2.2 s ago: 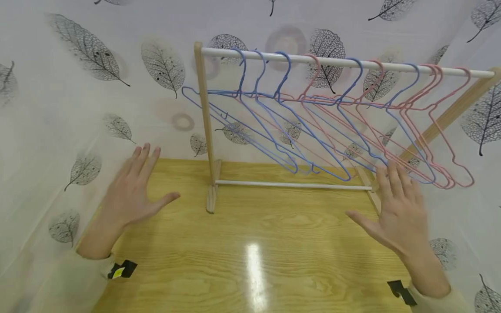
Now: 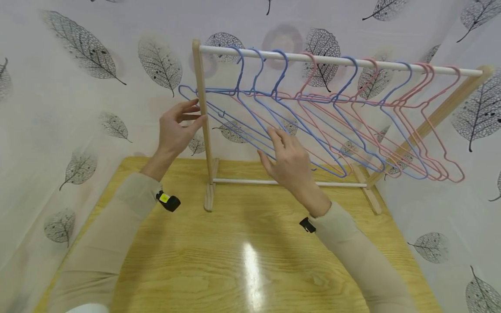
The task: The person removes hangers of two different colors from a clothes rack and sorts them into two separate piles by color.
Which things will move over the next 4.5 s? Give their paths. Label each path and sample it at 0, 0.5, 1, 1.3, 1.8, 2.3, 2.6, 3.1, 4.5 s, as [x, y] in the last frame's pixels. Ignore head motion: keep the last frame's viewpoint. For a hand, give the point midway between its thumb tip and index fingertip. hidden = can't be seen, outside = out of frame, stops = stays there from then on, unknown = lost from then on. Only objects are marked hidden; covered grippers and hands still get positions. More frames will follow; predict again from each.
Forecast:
blue wire hanger: [236, 113] [236, 113] [235, 113] [237, 110] [251, 112] [269, 141] [274, 160] [263, 200] [189, 251]
right hand: [263, 138] [266, 132] [270, 131] [276, 131] [292, 134] [311, 161] [321, 180] [309, 212] [228, 244]

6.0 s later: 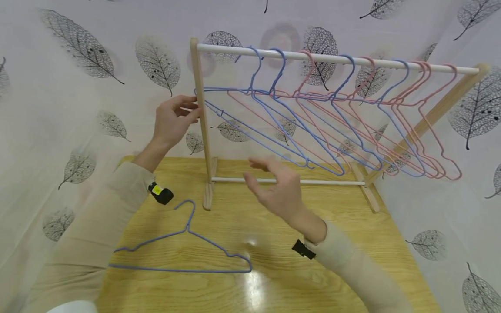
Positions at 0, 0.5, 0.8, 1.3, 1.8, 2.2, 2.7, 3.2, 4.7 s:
light blue wire hanger: [251, 114] [251, 114] [251, 114] [251, 114] [250, 113] [250, 116] [266, 117] [278, 141] [233, 246]
right hand: [246, 166] [263, 104] [260, 90] [254, 88] [249, 89] [255, 85] [273, 84] [287, 107] [238, 216]

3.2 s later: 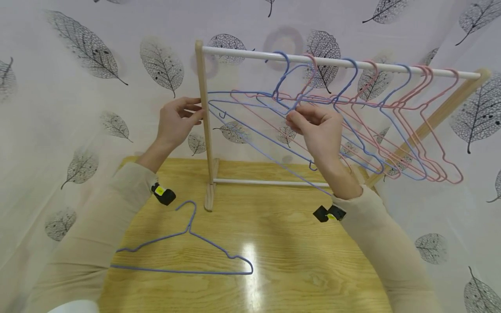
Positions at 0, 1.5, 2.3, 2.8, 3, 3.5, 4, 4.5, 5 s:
light blue wire hanger: [281, 143] [234, 248] [198, 251] [189, 254] stops
right hand: [291, 109] [240, 217] [201, 221] [193, 224] [191, 225] [192, 225] [197, 218] [215, 202] [238, 171]

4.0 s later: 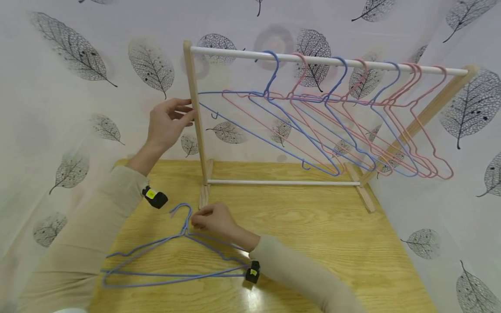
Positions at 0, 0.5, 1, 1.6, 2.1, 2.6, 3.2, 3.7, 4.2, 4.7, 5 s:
blue hanger with small hooks: [265, 119] [265, 119] [265, 119] [265, 119] [265, 119] [265, 119] [263, 118] [262, 118] [265, 116] [279, 113] [285, 123]
right hand: [190, 220] [208, 203] [230, 171] [260, 126] [276, 93] [278, 85] [267, 93] [265, 95] [269, 95] [286, 91] [295, 98]

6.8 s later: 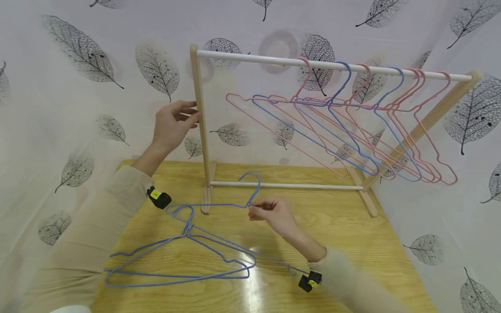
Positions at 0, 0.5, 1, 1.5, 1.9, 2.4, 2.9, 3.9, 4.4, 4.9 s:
blue hanger with small hooks: [240, 230] [227, 239] [224, 238] [217, 237] [200, 247] [194, 252] stops
right hand: [250, 209] [230, 218] [228, 217] [221, 214] [204, 221] [198, 226] [196, 227] [224, 187] [246, 160] [279, 122]

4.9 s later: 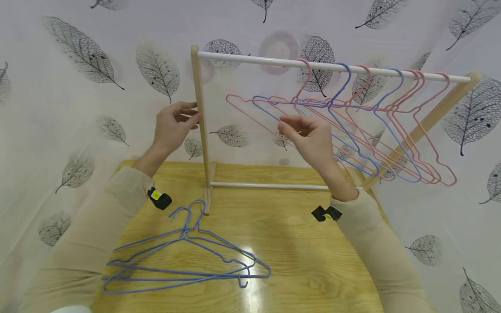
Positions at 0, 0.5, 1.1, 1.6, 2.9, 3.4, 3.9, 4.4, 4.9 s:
pink wire hanger: [292, 124] [292, 124] [292, 126] [290, 125] [312, 164] [309, 194] [309, 218] [317, 229] [326, 230]
right hand: [279, 123] [306, 99] [296, 100] [294, 97] [320, 138] [314, 170] [311, 192] [317, 204] [325, 206]

